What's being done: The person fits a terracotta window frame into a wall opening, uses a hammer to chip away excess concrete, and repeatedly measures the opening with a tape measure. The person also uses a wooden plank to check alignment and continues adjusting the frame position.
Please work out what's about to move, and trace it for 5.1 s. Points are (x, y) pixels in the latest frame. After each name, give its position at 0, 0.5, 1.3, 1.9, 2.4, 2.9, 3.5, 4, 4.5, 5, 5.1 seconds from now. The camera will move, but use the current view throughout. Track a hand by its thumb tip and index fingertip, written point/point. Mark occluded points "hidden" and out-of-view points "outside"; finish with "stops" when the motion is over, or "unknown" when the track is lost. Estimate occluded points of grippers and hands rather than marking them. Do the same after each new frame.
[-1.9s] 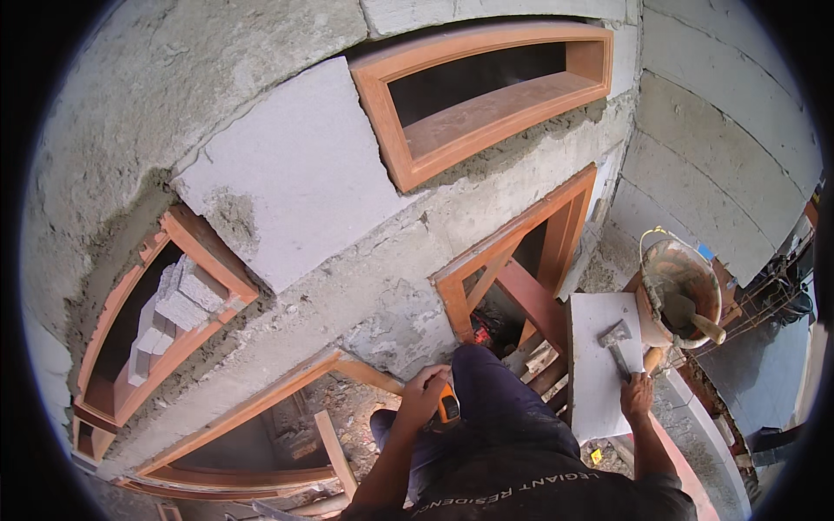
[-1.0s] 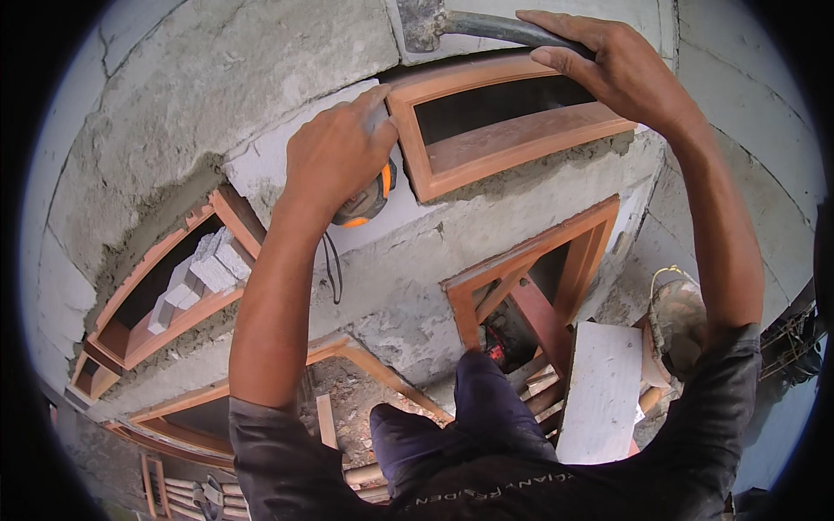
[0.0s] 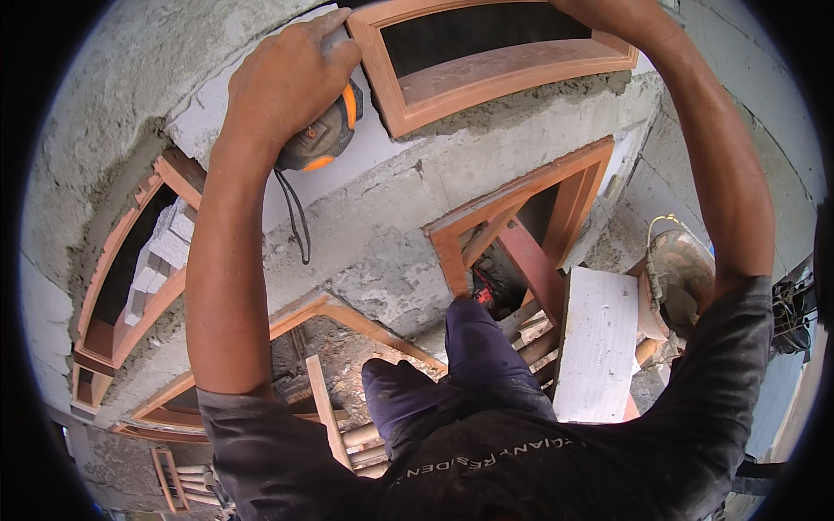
metal hatchet-style hammer: hidden hidden (686, 26) (549, 59) (599, 324) (603, 334) (609, 326) stops
orange and black tape measure: (321, 130) (322, 132) (319, 132) (319, 132) (364, 214) (503, 283) (484, 334) (463, 309) (464, 288) stops
left hand: (339, 51)/(334, 13) (336, 54)/(332, 16) (335, 52)/(331, 16) (334, 55)/(326, 18) (352, 126)/(331, 86) (491, 235)/(491, 217) (509, 317)/(486, 265) (467, 281)/(473, 280) (462, 253)/(475, 260) (464, 245)/(476, 251) (466, 245)/(478, 254)
right hand: outside outside outside (595, 137)/(598, 90) (599, 351)/(609, 342) (602, 350)/(611, 341) (497, 307)/(489, 296) (460, 144)/(465, 144) (424, 139)/(434, 150) (420, 131)/(435, 143) (421, 129)/(437, 142)

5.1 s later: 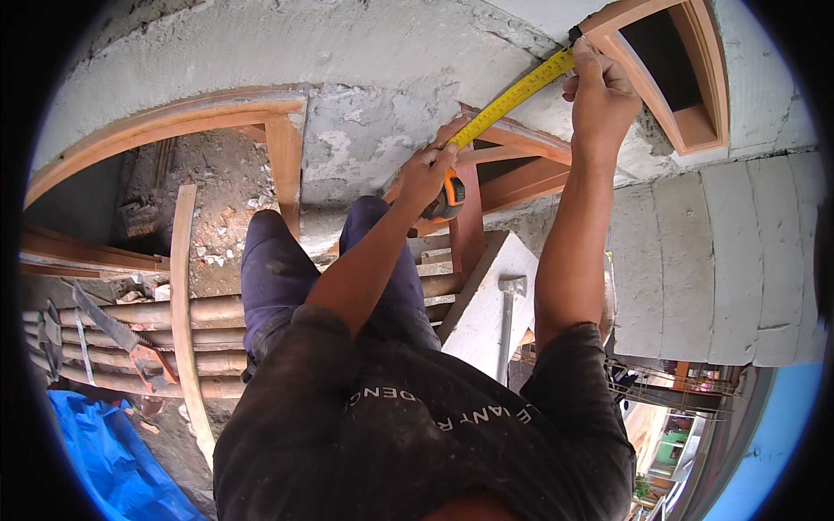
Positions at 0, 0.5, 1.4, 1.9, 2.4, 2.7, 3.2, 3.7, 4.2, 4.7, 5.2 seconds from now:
metal hatchet-style hammer: (507, 319) (507, 319) (507, 319) (507, 319) (507, 319) (507, 319) (507, 319) (507, 319) (507, 319) (512, 308) (629, 270)
orange and black tape measure: (446, 197) (444, 194) (501, 211) (573, 216) (586, 213) (587, 212) (589, 212) (589, 212) (574, 233) (619, 167) (616, 66)
left hand: (451, 150)/(450, 165) (450, 149)/(451, 166) (485, 176)/(481, 190) (572, 185)/(561, 199) (579, 176)/(567, 188) (578, 173)/(568, 185) (581, 174)/(570, 182) (585, 175)/(573, 180) (571, 215)/(563, 210) (646, 155)/(629, 139) (657, 88)/(632, 65)
right hand: (582, 46)/(574, 64) (583, 46)/(575, 62) (633, 126)/(620, 131) (665, 156)/(658, 158) (673, 153)/(665, 152) (673, 152)/(665, 149) (673, 151)/(665, 151) (671, 150)/(664, 151) (633, 187)/(624, 189) (484, 319)/(501, 314) (584, 283)/(587, 274)

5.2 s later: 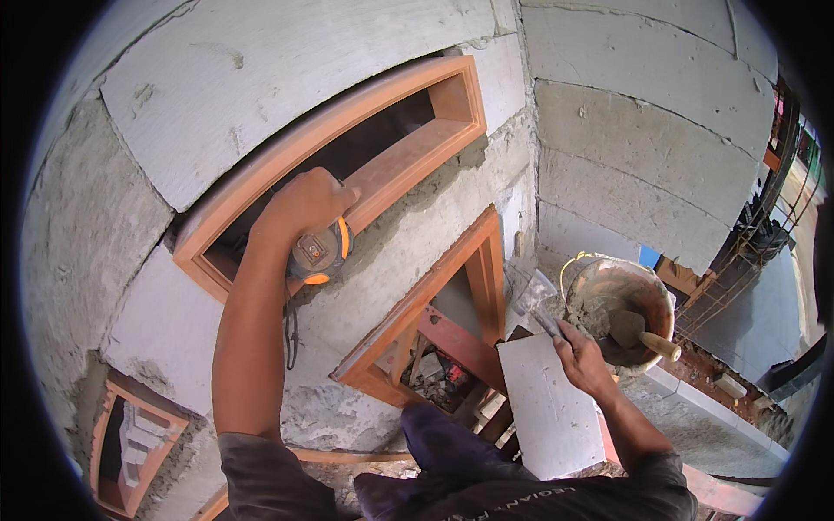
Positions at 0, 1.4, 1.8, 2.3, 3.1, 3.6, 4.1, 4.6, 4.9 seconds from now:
metal hatchet-style hammer: (545, 319) (621, 89) (615, 90) (506, 84) (558, 404) (558, 380) stops
orange and black tape measure: (319, 250) (306, 247) (303, 250) (300, 250) (431, 336) (487, 326) (508, 302) (515, 268) (517, 270)
left hand: (352, 198)/(330, 215) (344, 190)/(316, 215) (343, 193)/(315, 217) (342, 193)/(313, 217) (422, 275)/(431, 273) (474, 283)/(481, 275) (506, 264)/(505, 261) (494, 244)/(499, 250) (495, 249)/(501, 256)
right hand: (558, 341)/(561, 323) (495, 46)/(491, 39) (493, 48)/(490, 40) (528, 112)/(528, 93) (555, 414)/(562, 400) (488, 306)/(481, 292) (507, 233)/(507, 235) (485, 161)/(488, 161) (476, 152)/(480, 152)

